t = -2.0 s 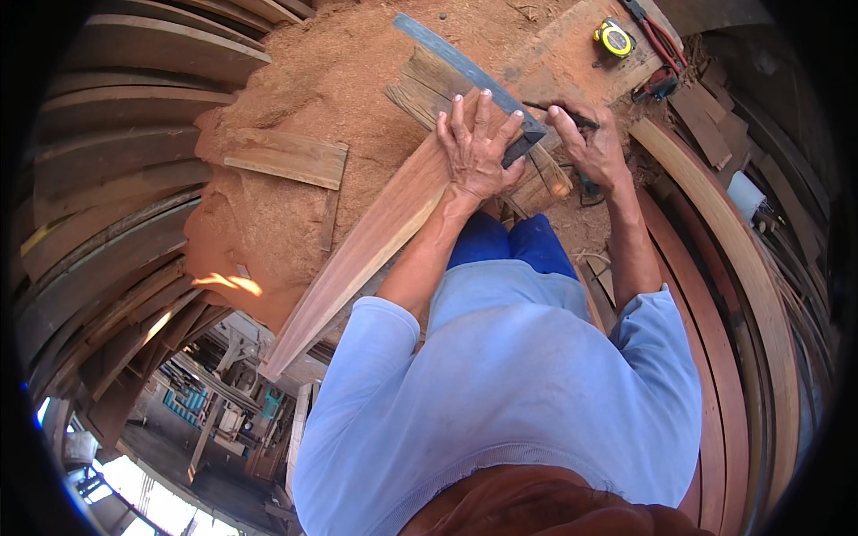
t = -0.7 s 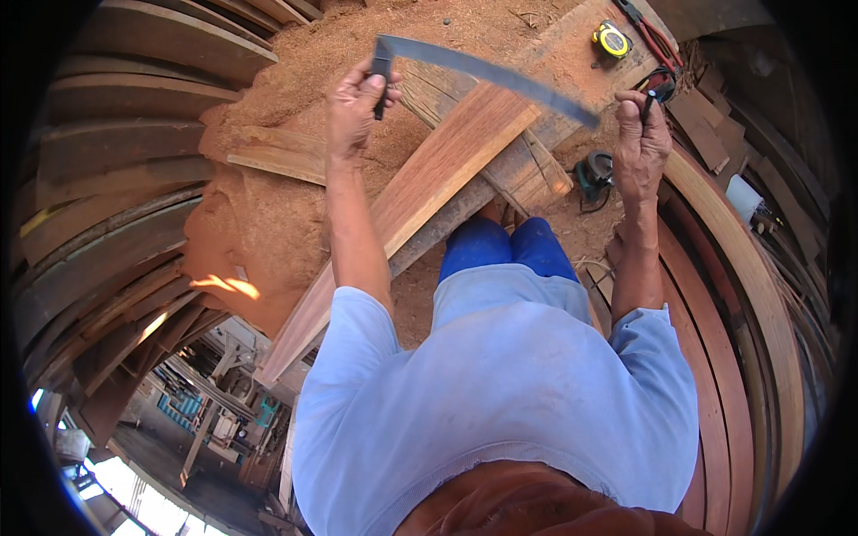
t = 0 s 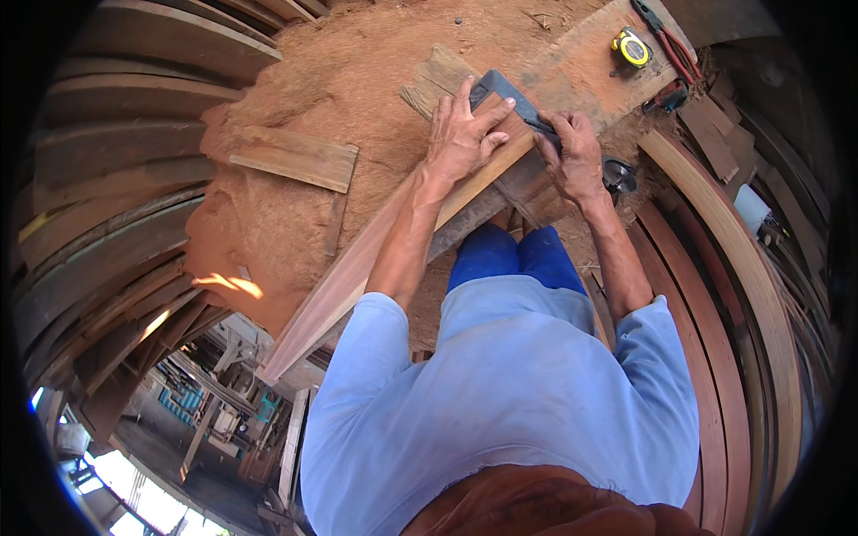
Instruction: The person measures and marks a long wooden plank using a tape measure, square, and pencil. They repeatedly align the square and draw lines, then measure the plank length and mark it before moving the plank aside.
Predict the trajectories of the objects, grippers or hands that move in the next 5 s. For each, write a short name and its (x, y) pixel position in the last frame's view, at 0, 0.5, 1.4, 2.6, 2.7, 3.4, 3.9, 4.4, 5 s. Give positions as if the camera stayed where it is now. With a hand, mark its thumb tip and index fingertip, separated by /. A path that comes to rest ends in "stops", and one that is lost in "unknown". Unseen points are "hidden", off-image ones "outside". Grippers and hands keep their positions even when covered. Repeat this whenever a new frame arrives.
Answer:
metal try square with black handle: (523, 107) (521, 104) (531, 116) (526, 115) (527, 116) (534, 121) (547, 109) stops
black pencil: (546, 127) (545, 128) (554, 88) (550, 113) (553, 113) (582, 137) (625, 144) stops
long reddish wooden plank: (375, 244) (371, 244) (369, 240) (362, 247) (362, 248) (367, 249) (406, 213) stops
left hand: (504, 139)/(512, 106) (504, 139)/(517, 106) (504, 140)/(517, 109) (503, 142)/(516, 109) (503, 144)/(516, 110) (503, 139)/(511, 107) (484, 83)/(483, 78) stops
right hand: (542, 139)/(544, 115) (543, 135)/(544, 115) (550, 88)/(544, 75) (540, 105)/(535, 95) (542, 108)/(537, 97) (577, 138)/(573, 133) (610, 139)/(616, 150) (607, 141)/(608, 154) (611, 139)/(608, 150)

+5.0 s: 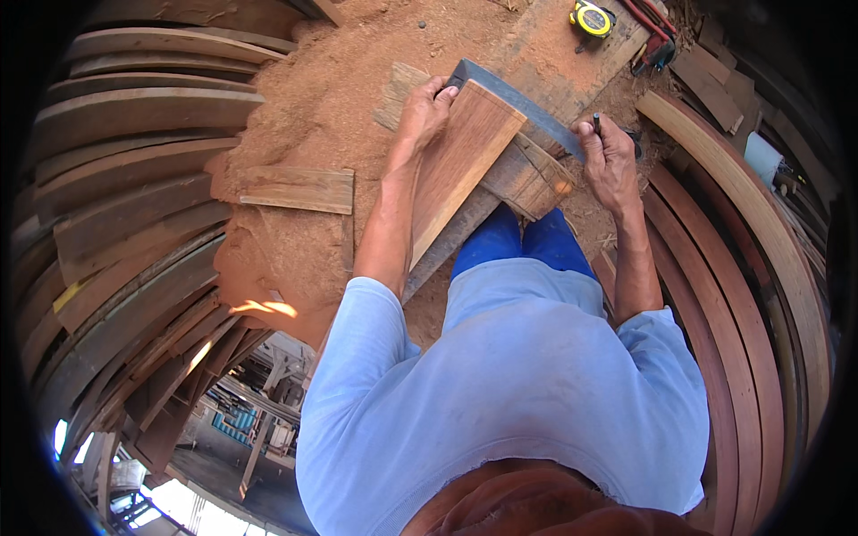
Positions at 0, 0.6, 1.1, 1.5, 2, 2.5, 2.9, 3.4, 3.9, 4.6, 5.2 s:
metal try square with black handle: (516, 99) (587, 115) (549, 24) (540, 25) (553, 55) (507, 73) (481, 67) (490, 63) (490, 66) (460, 86) (460, 87)
black pencil: (597, 125) (560, 135) (565, 112) (568, 95) (572, 76) (578, 106) (547, 107) (557, 99) (562, 110) (533, 126) (533, 126)
long reddish wooden plank: (426, 209) (426, 209) (426, 209) (385, 269) (389, 266) (377, 273) (380, 275) (380, 272) (384, 267) stops
left hand: (454, 88)/(455, 85) (541, 190)/(542, 152) (483, 242)/(473, 225) (486, 185)/(445, 149) (502, 134)/(462, 88) (472, 109)/(450, 101) (464, 130)/(441, 120) (483, 126)/(449, 92) (503, 130)/(454, 89) (513, 164)/(512, 123) (513, 163)/(512, 122)
right hand: (581, 124)/(583, 134) (532, 147)/(539, 128) (559, 91)/(561, 72) (555, 96)/(556, 74) (559, 91)/(569, 77) (556, 113)/(554, 110) (527, 117)/(524, 110) (533, 110)/(537, 110) (539, 123)/(540, 122) (514, 143)/(513, 136) (512, 139)/(514, 134)

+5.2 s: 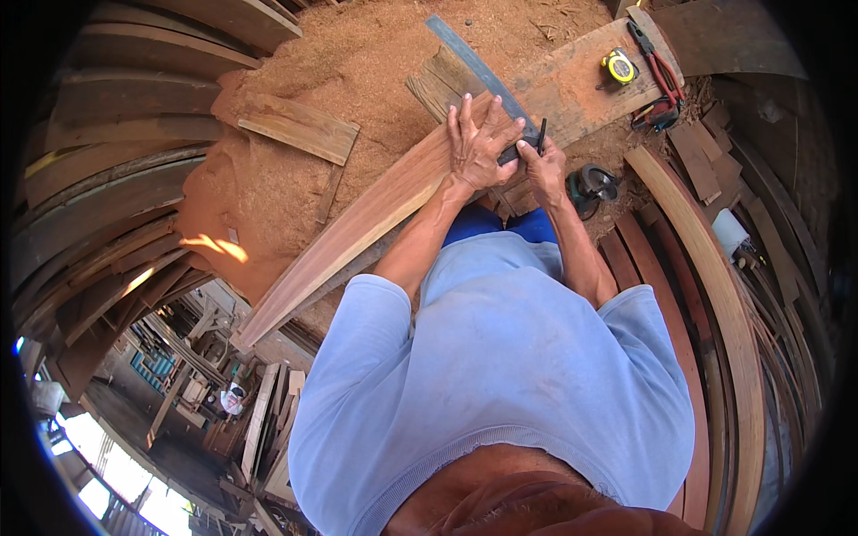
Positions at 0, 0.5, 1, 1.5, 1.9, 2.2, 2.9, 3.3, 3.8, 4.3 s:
black pencil: (540, 135) (541, 136) (541, 136) (541, 135) (571, 122) (572, 108) (536, 88) (564, 131) (605, 129) (595, 122)
long reddish wooden plank: (371, 216) (370, 217) (372, 216) (372, 215) (370, 214) (368, 214) (366, 211) (368, 212) (355, 223) (355, 223)
left hand: (513, 161)/(525, 125) (513, 161)/(526, 125) (513, 161)/(526, 125) (513, 161)/(526, 124) (514, 163)/(525, 125) (513, 163)/(526, 127) (514, 163)/(527, 126) (514, 163)/(526, 128) (482, 121)/(491, 97) (439, 79)/(441, 70)
right hand: (520, 140)/(521, 137) (521, 143)/(521, 137) (521, 144)/(521, 138) (520, 144)/(521, 138) (557, 127)/(553, 130) (564, 100)/(559, 98) (528, 87)/(523, 83) (559, 126)/(556, 126) (600, 119)/(597, 121) (599, 132)/(600, 126)

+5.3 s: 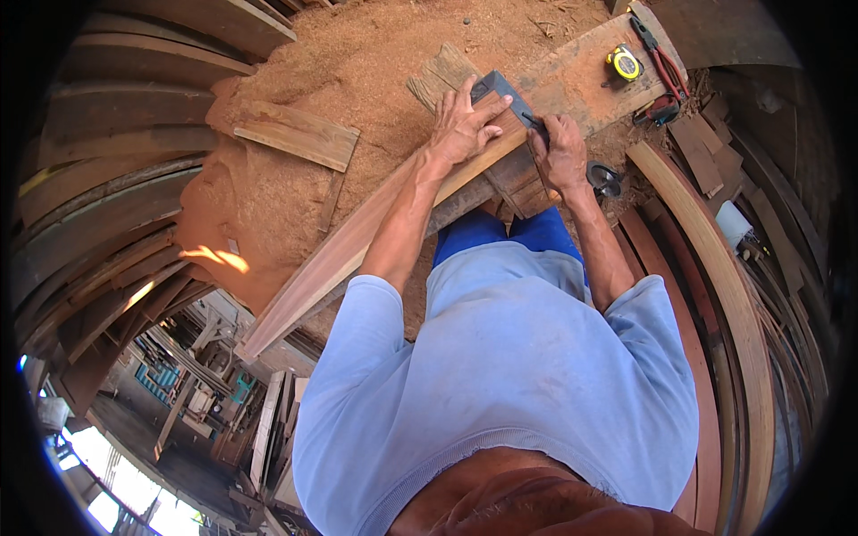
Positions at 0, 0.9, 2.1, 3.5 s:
metal try square with black handle: (521, 111) (534, 126) (529, 108) (625, 63)
black pencil: (536, 123) (593, 116) (574, 131) (420, 130)
left hand: (498, 133)/(511, 103) (498, 133)/(512, 104) (513, 138)/(498, 102) (466, 254)/(456, 229)
right hand: (534, 134)/(539, 121) (579, 111)/(581, 109) (567, 132)/(569, 138) (396, 132)/(399, 115)

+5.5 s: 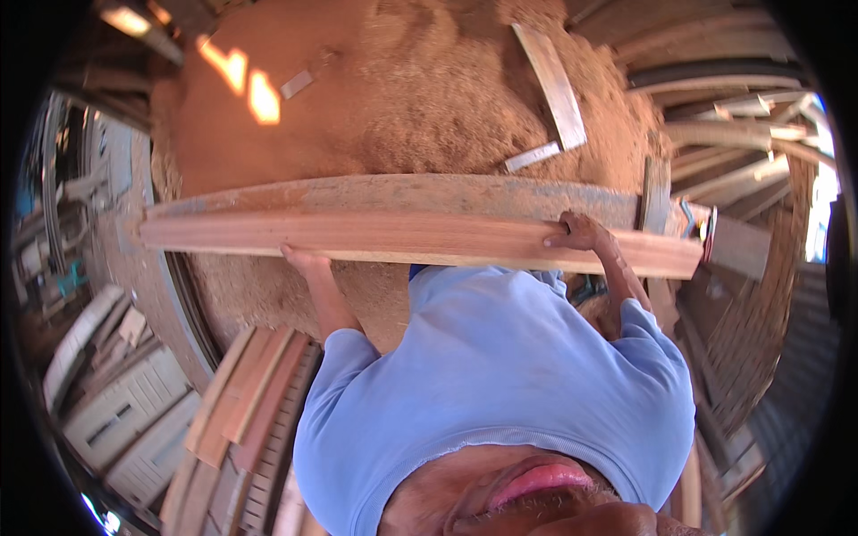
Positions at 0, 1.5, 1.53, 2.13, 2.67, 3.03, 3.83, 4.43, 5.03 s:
black pencil: (566, 225) (477, 260) (469, 256) (326, 276) (205, 492) (299, 521) (592, 340) (658, 255) hidden
long reddish wooden plank: (436, 239) (278, 351) (275, 353) (200, 407) (122, 301) (168, 305) (659, 193) (631, 233) (504, 227)
left hand: (281, 248)/(292, 229) (219, 435)/(221, 403) (215, 441)/(215, 408) (219, 463)/(189, 428) (222, 396)/(205, 345) (242, 369)/(252, 327) (480, 265)/(476, 251) (465, 248)/(454, 239) (367, 231)/(358, 222)
right hand: (549, 246)/(566, 231) (474, 289)/(475, 275) (465, 285)/(465, 272) (323, 302)/(322, 275) (207, 501)/(153, 469) (249, 527)/(210, 498) (605, 426)/(609, 341) (676, 304)/(668, 260) (574, 256)/(559, 228)

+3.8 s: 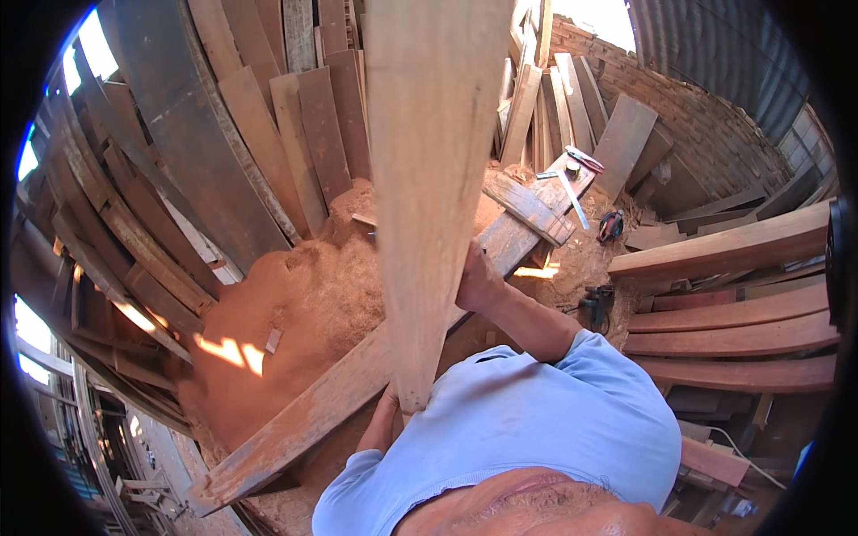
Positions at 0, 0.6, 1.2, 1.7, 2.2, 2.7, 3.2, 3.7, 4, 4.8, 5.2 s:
black pencil: (411, 258) (476, 204) hidden hidden hidden hidden hidden hidden hidden hidden hidden
long reddish wooden plank: (429, 188) (497, 222) (447, 317) (424, 349) (388, 376) (387, 383) (380, 379) (380, 388) (392, 374) (431, 335) (422, 335)
left hand: (428, 342)/(432, 345) (427, 352)/(427, 359) (361, 392)/(359, 399) (355, 380)/(357, 392) (357, 354)/(375, 359) (365, 363)/(365, 373) (369, 367)/(364, 356) (401, 369)/(386, 348) (400, 368)/(385, 350) (408, 338)/(400, 347) (385, 359)/(376, 349)
right hand: (450, 262)/(418, 246) (524, 199)/(491, 198) (489, 280)/(473, 283) (470, 301)/(470, 307) (494, 305)/(488, 315) (478, 286)/(482, 299) (476, 291)/(480, 302) (481, 295)/(480, 306) (473, 300)/(474, 311) (467, 302)/(477, 313) (445, 324)/(451, 335)

